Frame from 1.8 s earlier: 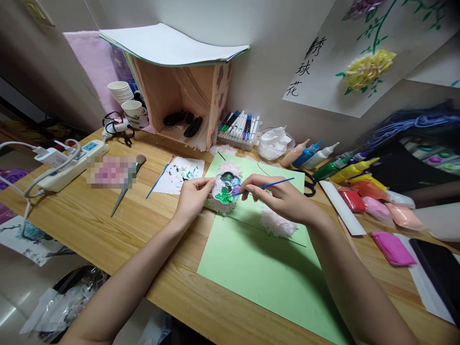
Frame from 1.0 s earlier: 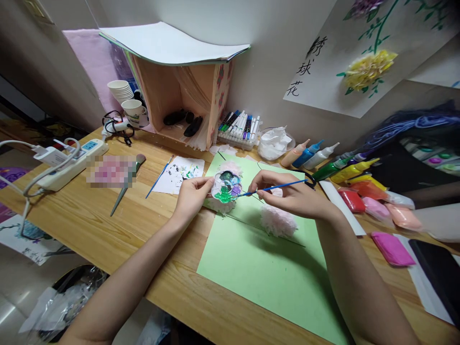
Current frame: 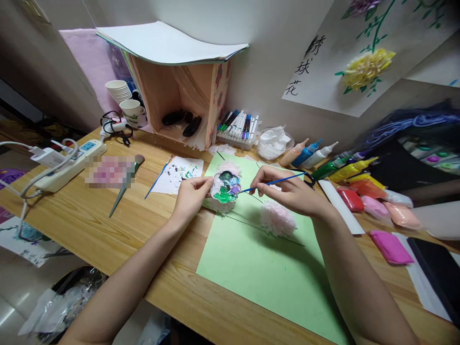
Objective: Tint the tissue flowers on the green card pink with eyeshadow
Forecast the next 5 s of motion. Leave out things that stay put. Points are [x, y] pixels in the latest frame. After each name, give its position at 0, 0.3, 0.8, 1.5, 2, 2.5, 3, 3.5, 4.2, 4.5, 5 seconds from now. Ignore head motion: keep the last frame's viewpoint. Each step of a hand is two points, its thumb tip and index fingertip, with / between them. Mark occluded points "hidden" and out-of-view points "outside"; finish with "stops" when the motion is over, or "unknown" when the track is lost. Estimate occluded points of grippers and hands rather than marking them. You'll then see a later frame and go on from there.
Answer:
small flower-shaped paint palette: [225, 187] [225, 187] [225, 187] [226, 187] [212, 175] [199, 171] [204, 178] [211, 184] [166, 186] [164, 178] [167, 177]
thin blue paintbrush: [272, 182] [265, 182] [271, 178] [269, 182] [300, 154] [316, 161] [320, 197] [320, 195] [197, 215] [182, 192] [175, 184]
left hand: [219, 177]/[219, 179] [219, 177]/[219, 179] [219, 178]/[219, 179] [219, 178]/[219, 179] [205, 168]/[203, 170] [194, 166]/[190, 168] [199, 174]/[195, 177] [208, 178]/[201, 183] [160, 180]/[162, 183] [154, 172]/[159, 172] [158, 174]/[157, 167]
right hand: [255, 186]/[255, 191] [251, 184]/[254, 192] [254, 178]/[257, 187] [251, 184]/[251, 193] [310, 140]/[300, 150] [321, 153]/[313, 155] [339, 202]/[334, 199] [339, 201]/[332, 197] [188, 214]/[180, 203] [175, 220]/[174, 201] [165, 218]/[172, 191]

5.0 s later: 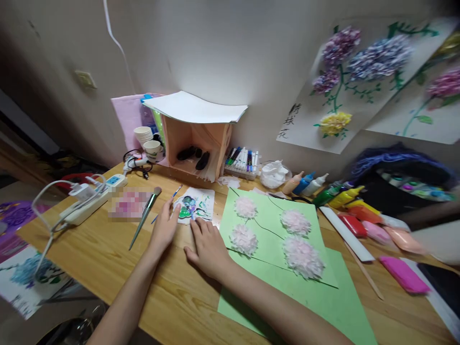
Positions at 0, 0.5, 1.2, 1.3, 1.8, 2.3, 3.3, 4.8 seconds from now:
white marker with dark tip: hidden hidden hidden hidden hidden hidden [304, 220] [276, 231]
white marker cap: hidden hidden hidden hidden hidden hidden [261, 225] [226, 226]
left hand: [179, 205]/[176, 198] [201, 208]/[210, 214] [244, 206]/[244, 217] [238, 204]/[239, 213] [231, 204]/[232, 208] [229, 203]/[229, 207] [265, 227]/[260, 229] [225, 228]/[232, 229]
right hand: [185, 248]/[190, 221] [301, 215]/[292, 215] [307, 189]/[303, 189] [280, 177]/[277, 177] [242, 157]/[240, 157] [239, 155]/[242, 153] [277, 214]/[278, 220] [271, 233]/[261, 228]

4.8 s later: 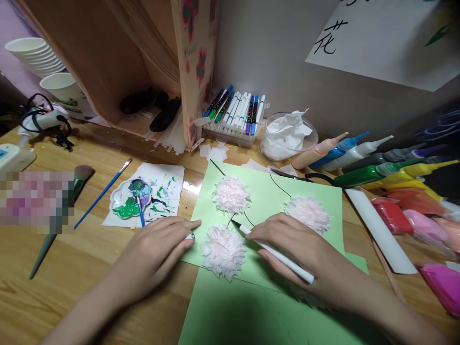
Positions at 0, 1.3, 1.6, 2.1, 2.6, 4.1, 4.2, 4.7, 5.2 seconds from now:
white marker with dark tip: [275, 253] [272, 254] [274, 255] [274, 249] [280, 240] [292, 225] [290, 225] [287, 225] [294, 232]
left hand: [187, 243]/[201, 239] [190, 244]/[198, 237] [190, 245]/[198, 237] [190, 244]/[200, 236] [190, 245]/[200, 236] [191, 245]/[203, 238] [191, 245]/[203, 237] [191, 244]/[205, 231] [189, 244]/[204, 230]
right hand: [265, 254]/[247, 244] [267, 253]/[250, 246] [268, 256]/[250, 249] [269, 252]/[250, 241] [270, 245]/[251, 232] [286, 228]/[269, 221] [284, 228]/[267, 222] [282, 229]/[265, 224] [285, 237]/[267, 231]

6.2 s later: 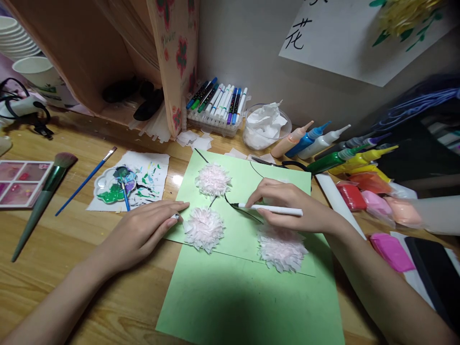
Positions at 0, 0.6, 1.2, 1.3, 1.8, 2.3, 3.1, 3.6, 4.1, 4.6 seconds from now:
white marker with dark tip: [268, 208] [267, 207] [265, 207] [268, 209] [263, 205] [258, 201] [263, 206] [259, 203] [265, 209] [270, 211]
right hand: [258, 212]/[246, 210] [259, 211]/[246, 209] [260, 211]/[246, 209] [259, 211]/[247, 211] [257, 209]/[243, 206] [252, 204]/[239, 199] [256, 211]/[242, 206] [253, 206]/[239, 202] [259, 213]/[245, 210] [264, 215]/[249, 213]

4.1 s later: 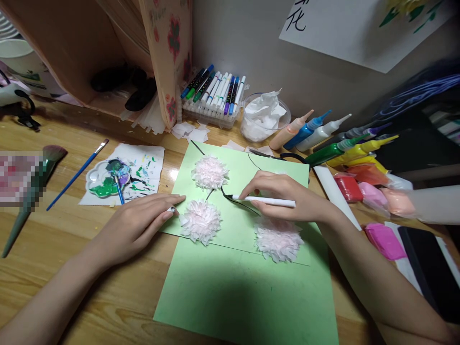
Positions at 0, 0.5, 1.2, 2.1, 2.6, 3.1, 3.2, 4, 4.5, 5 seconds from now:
white marker with dark tip: [262, 200] [266, 202] [275, 203] [291, 204] [301, 205] [280, 202] [278, 202] [278, 202] [284, 203] [291, 204]
right hand: [256, 205]/[241, 202] [260, 207]/[245, 205] [269, 209]/[255, 209] [285, 213]/[271, 214] [292, 213]/[280, 216] [271, 206]/[263, 207] [271, 207]/[263, 207] [275, 208]/[264, 209] [279, 209]/[270, 211] [288, 211]/[279, 214]

